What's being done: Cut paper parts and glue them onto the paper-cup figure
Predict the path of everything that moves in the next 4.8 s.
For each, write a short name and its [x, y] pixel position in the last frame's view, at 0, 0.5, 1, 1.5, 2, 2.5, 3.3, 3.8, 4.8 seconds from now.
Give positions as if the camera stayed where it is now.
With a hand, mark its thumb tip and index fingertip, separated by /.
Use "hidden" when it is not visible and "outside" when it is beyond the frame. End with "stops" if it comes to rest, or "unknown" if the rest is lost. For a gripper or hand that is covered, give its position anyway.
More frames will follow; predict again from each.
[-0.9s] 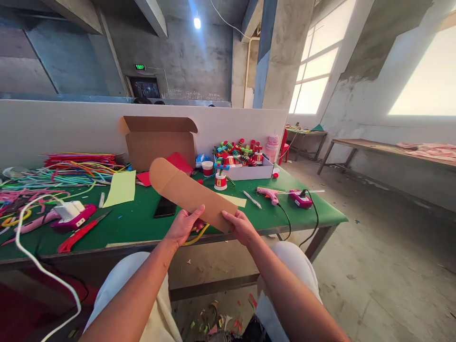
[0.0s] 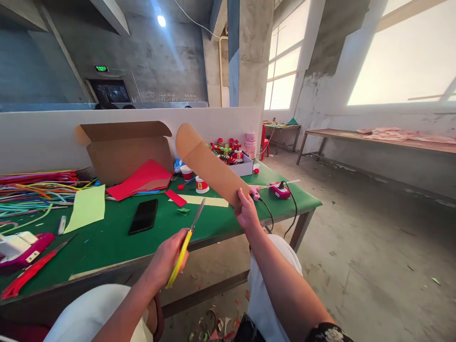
brown cardboard strip: [211, 168] [182, 182] [176, 186] [176, 186] [180, 187] [173, 196] [174, 201] [171, 201] [176, 205]
yellow-handled scissors: [187, 238] [199, 237] [198, 236] [198, 236] [200, 236] [196, 236] stops
left hand: [186, 247]/[192, 235] [189, 253]/[198, 227] [190, 254]/[198, 227] [193, 247]/[199, 232] [197, 247]/[199, 242] [196, 241]/[195, 235] [195, 241]/[194, 236] [191, 241]/[191, 240] [194, 237]/[197, 240]
right hand: [238, 187]/[237, 185] [219, 196]/[217, 193] [215, 199]/[214, 195] [215, 198]/[214, 195] [216, 199]/[215, 195] [208, 204]/[207, 200] [204, 208]/[203, 206] [200, 211]/[200, 210] [201, 212]/[201, 212]

